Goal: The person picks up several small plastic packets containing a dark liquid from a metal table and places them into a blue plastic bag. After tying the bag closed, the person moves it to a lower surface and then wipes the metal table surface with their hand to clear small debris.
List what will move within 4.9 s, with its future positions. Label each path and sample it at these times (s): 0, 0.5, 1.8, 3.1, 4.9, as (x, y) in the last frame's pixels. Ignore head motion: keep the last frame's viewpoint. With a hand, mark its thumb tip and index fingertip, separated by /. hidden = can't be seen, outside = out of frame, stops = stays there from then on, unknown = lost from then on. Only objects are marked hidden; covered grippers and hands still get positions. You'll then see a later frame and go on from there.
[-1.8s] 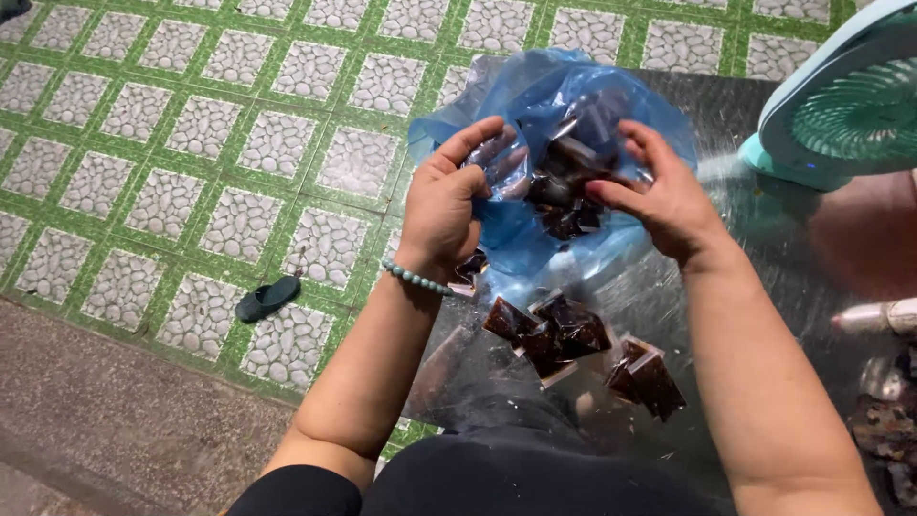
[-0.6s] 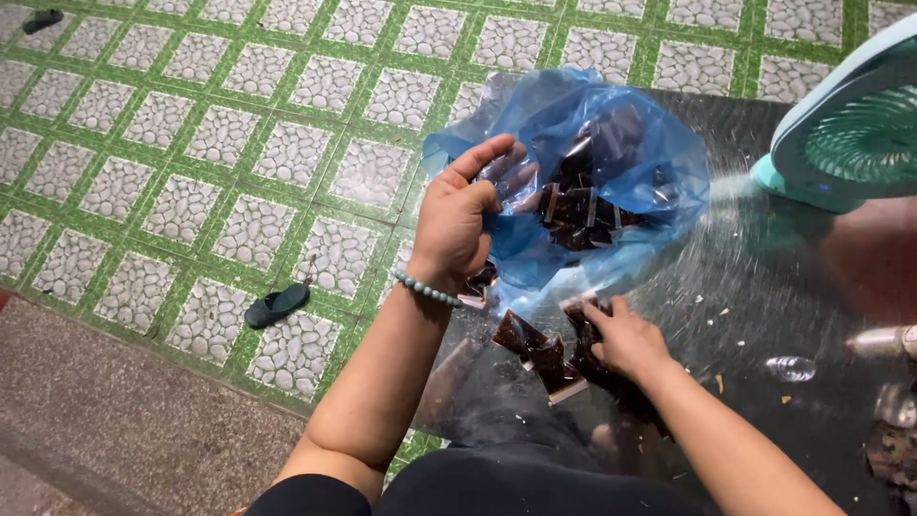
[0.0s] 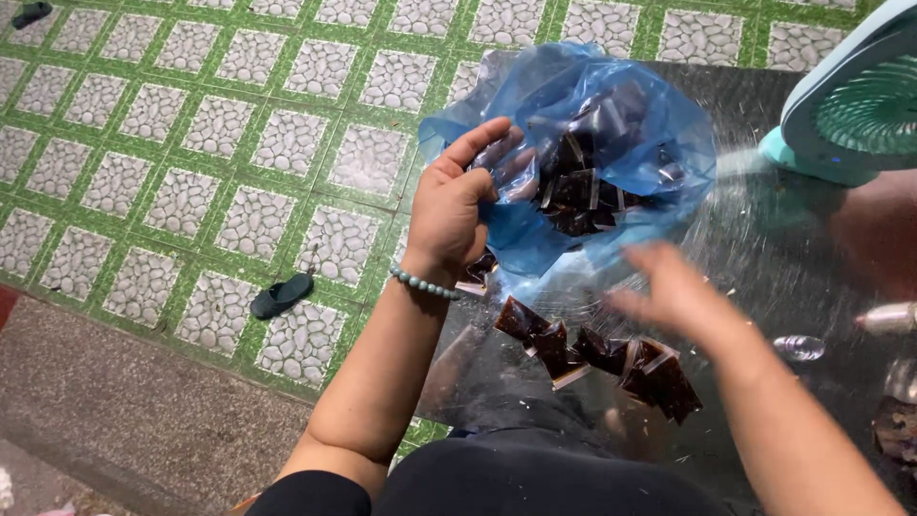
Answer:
blue plastic bag: (573, 161) (563, 159) (575, 155) (573, 154) (635, 253)
stack of dark sauce packets: (659, 378) (637, 358) hidden hidden hidden
pair of dark sauce packets: (562, 355) (562, 355) (607, 213) hidden hidden
dark sauce packet: (520, 322) (520, 322) (520, 322) (538, 314) hidden
right hand: (613, 303)/(627, 244) (645, 362)/(641, 334) (595, 247)/(609, 229) (553, 324)/(539, 304) outside

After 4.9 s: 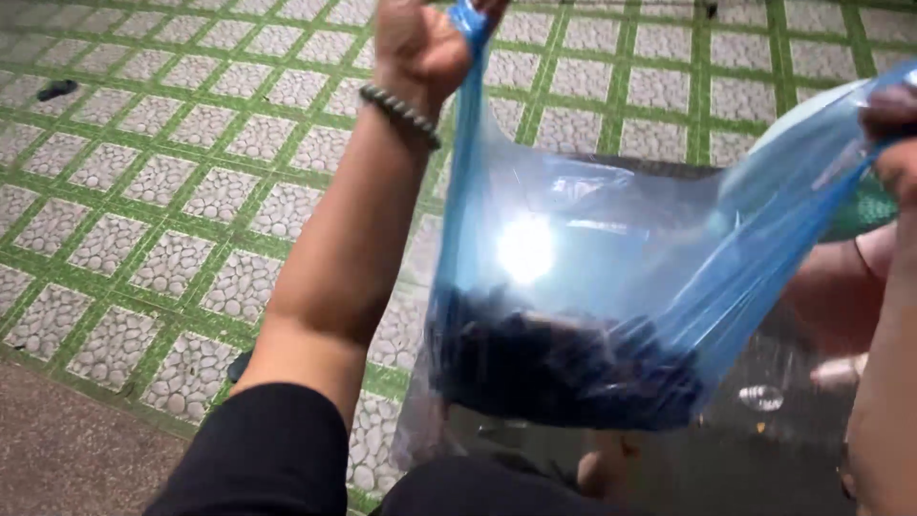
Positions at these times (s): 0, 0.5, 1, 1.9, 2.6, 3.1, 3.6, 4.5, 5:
blue plastic bag: (580, 301) (590, 315) (627, 304) (576, 344) (565, 342) (565, 341) (573, 339) (564, 333) (567, 331)

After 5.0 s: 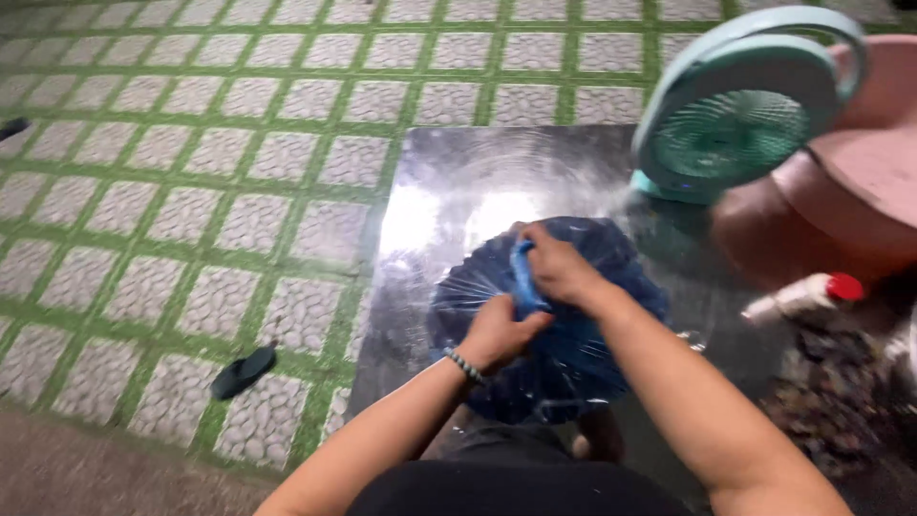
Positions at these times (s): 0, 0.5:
left hand: (549, 313)/(538, 316) (517, 309)/(516, 309)
right hand: (535, 258)/(526, 238) (545, 296)/(553, 268)

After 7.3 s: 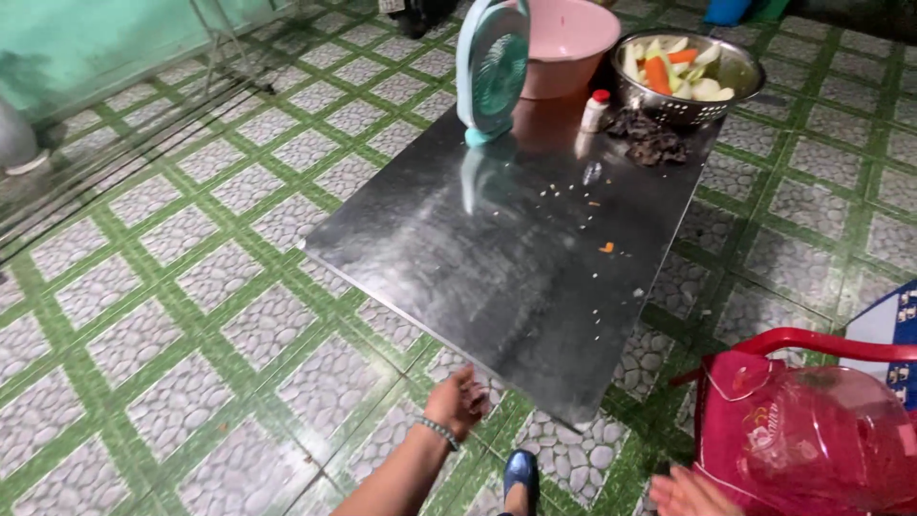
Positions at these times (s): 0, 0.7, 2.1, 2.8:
dark patterned cloth: (648, 138) (648, 138) (506, 234) (603, 182)
left hand: (471, 366)/(473, 380) (511, 289)/(465, 277) (501, 309)/(454, 303) (465, 332)/(421, 349)
right hand: (688, 474)/(672, 463) (643, 205)/(648, 195) (520, 243)/(514, 247) (598, 186)/(596, 181)

